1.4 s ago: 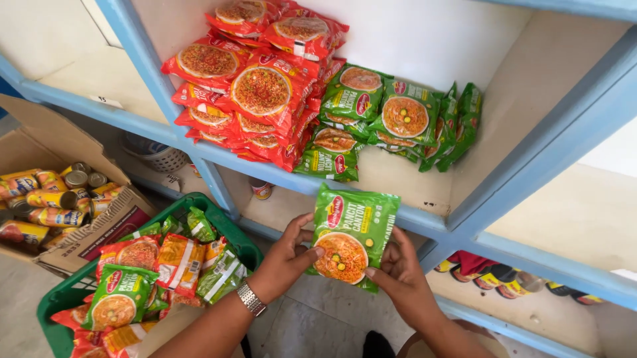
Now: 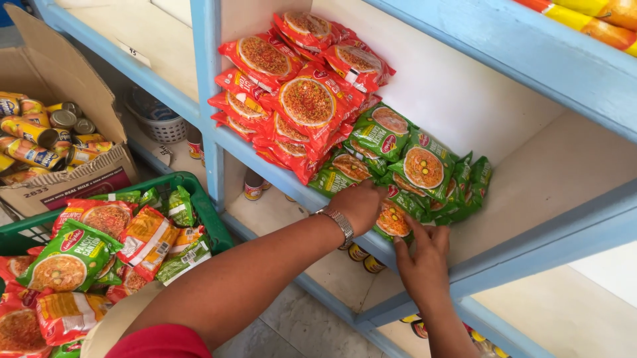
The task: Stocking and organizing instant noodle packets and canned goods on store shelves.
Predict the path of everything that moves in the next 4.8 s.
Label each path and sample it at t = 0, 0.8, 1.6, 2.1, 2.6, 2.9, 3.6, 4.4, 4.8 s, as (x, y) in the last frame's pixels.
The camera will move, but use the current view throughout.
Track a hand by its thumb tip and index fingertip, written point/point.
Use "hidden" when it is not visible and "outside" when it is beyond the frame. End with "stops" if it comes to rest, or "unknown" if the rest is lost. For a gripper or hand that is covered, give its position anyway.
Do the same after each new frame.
green Pancit Canton noodle packet: (396, 218) (387, 207) (396, 219) stops
green Pancit Canton noodle packet: (70, 260) (70, 260) (88, 263) (89, 256) (65, 249) (74, 243) (50, 251) (251, 302) (271, 308)
left hand: (378, 207)/(384, 198) (329, 235)/(349, 218) (124, 253)/(131, 238) (120, 276)/(111, 240) (123, 257)/(113, 236) (108, 253)/(102, 226) (62, 281)/(63, 239) (256, 286)/(277, 274) (265, 284)/(281, 253)
right hand: (398, 241)/(408, 216) (353, 237)/(364, 206) (372, 249)/(386, 222) (365, 255)/(376, 228) (329, 317)/(328, 300) (328, 325)/(326, 308) (314, 326)/(312, 307) (314, 309)/(282, 330) (330, 332)/(325, 290)

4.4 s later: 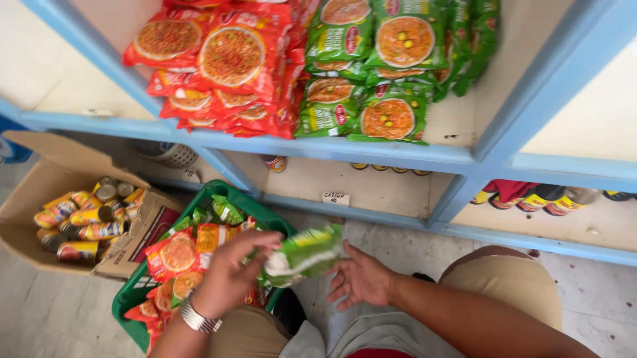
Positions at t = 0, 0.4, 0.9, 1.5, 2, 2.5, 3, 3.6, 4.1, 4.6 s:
green Pancit Canton noodle packet: (303, 256) (335, 251) (339, 237) (347, 242) (344, 258) (338, 245) (349, 258) (316, 227) (322, 206) (307, 140)
left hand: (265, 256)/(275, 238) (272, 251)/(269, 217) (282, 238)/(293, 221) (310, 261)/(316, 233) (315, 254)/(317, 246) (295, 235)/(294, 235) (330, 263)/(329, 222) (318, 236)/(311, 191) (320, 217)/(301, 161) (311, 168)/(295, 106)
right hand: (347, 242)/(328, 272) (356, 263)/(340, 225) (358, 258)/(351, 219) (367, 259)/(352, 228) (368, 270)/(344, 240) (373, 214)/(373, 215) (357, 225)/(357, 221) (361, 257)/(361, 217) (363, 232)/(358, 207) (351, 181)/(334, 141)

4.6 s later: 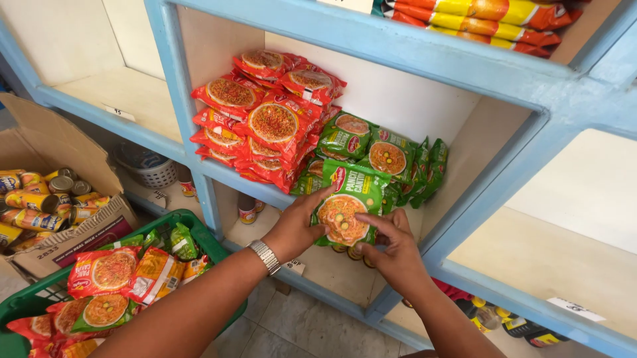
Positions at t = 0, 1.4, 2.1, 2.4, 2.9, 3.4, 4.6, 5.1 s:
green Pancit Canton noodle packet: (349, 205) (355, 132) (352, 134) (357, 142) stops
green Pancit Canton noodle packet: (210, 299) (210, 299) (210, 299) (210, 299) (210, 299) (210, 299) (223, 301) (223, 303)
left hand: (327, 230)/(334, 184) (342, 145)/(348, 131) (342, 177)/(349, 153) (282, 264)/(299, 248) (130, 320)/(136, 306) (195, 321)/(198, 297) (219, 321)/(222, 294) (218, 326)/(210, 301)
right hand: (357, 249)/(356, 215) (358, 156)/(363, 133) (352, 153)/(359, 132) (352, 210)/(354, 195) (390, 300)/(389, 295) (381, 296)/(377, 289) (385, 292)/(385, 288) (387, 294)/(385, 290)

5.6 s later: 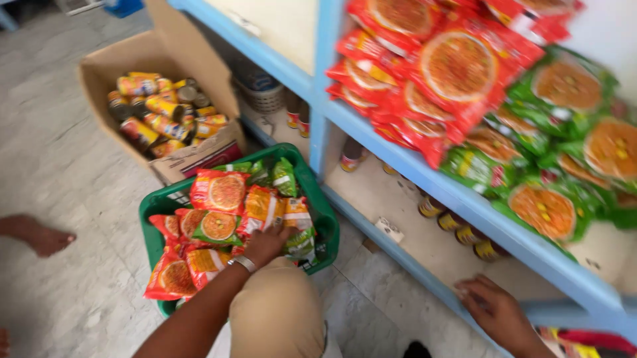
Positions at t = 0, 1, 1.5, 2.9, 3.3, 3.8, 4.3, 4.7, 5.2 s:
green Pancit Canton noodle packet: (301, 244) (446, 304) (452, 293) (427, 293) (432, 288) (438, 274) (454, 287) stops
left hand: (284, 247)/(294, 230) (402, 298)/(434, 297) (403, 300)/(427, 261) (407, 285)/(414, 253) (408, 282)/(415, 251) (409, 267)/(413, 236) (408, 267)/(413, 250) (400, 256)/(406, 244) (393, 245)/(408, 231)
right hand: (463, 297)/(458, 288) (456, 323)/(434, 282) (446, 317)/(450, 286) (478, 287)/(474, 285) (481, 285)/(477, 288) (454, 310)/(446, 264) (459, 308)/(451, 282) (464, 308)/(457, 281) (468, 307)/(462, 279)

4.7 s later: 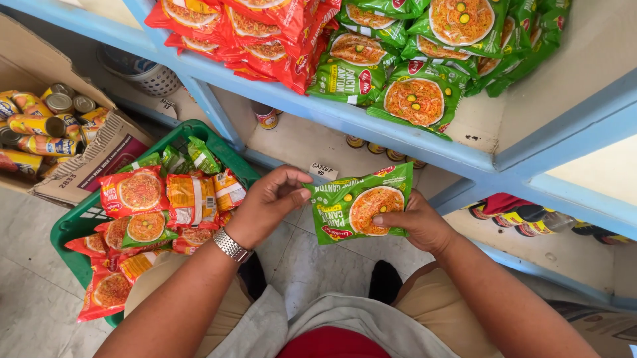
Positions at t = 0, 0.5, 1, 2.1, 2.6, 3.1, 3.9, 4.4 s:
green Pancit Canton noodle packet: (360, 206) (361, 204) (354, 207) (336, 176) (334, 152) (370, 149) outside outside
left hand: (307, 197)/(310, 184) (294, 190)/(301, 173) (294, 198)/(295, 193) (304, 208)/(305, 165) (308, 181)/(306, 143) (337, 190)/(331, 128) (408, 62)/(429, 19) (422, 16)/outside
right hand: (376, 220)/(368, 199) (380, 218)/(372, 196) (376, 220)/(366, 203) (388, 161)/(392, 153) (337, 217)/(345, 186) (383, 196)/(393, 167) (467, 76)/(482, 34) (470, 44)/(491, 6)

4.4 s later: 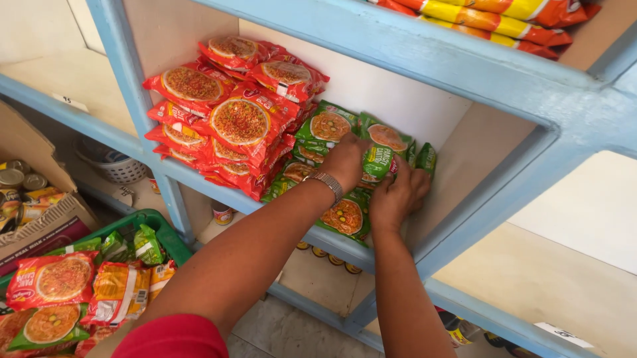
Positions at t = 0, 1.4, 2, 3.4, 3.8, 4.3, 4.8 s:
green Pancit Canton noodle packet: (383, 149) hidden hidden (410, 153) stops
green Pancit Canton noodle packet: (147, 245) (147, 245) (153, 251) (261, 322) (257, 320) (274, 308) (291, 320)
left hand: (358, 157)/(371, 143) (95, 307)/(101, 297) (170, 266)/(162, 264) (231, 288)/(235, 288) (236, 298)/(242, 296) (241, 298)/(251, 286) (284, 318)/(295, 302)
right hand: (388, 177)/(396, 158) (354, 316)/(345, 309) (348, 312)/(346, 307) (281, 307)/(268, 287) (277, 322)/(271, 310) (290, 314)/(288, 303) (289, 316)/(294, 312)

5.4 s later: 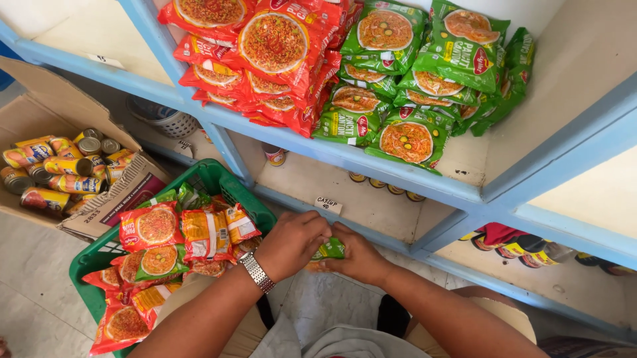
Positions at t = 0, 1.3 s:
green Pancit Canton noodle packet: (326, 253) (321, 211)
left hand: (323, 239)/(323, 234) (301, 211)/(297, 182)
right hand: (324, 264)/(318, 238) (345, 230)/(336, 215)

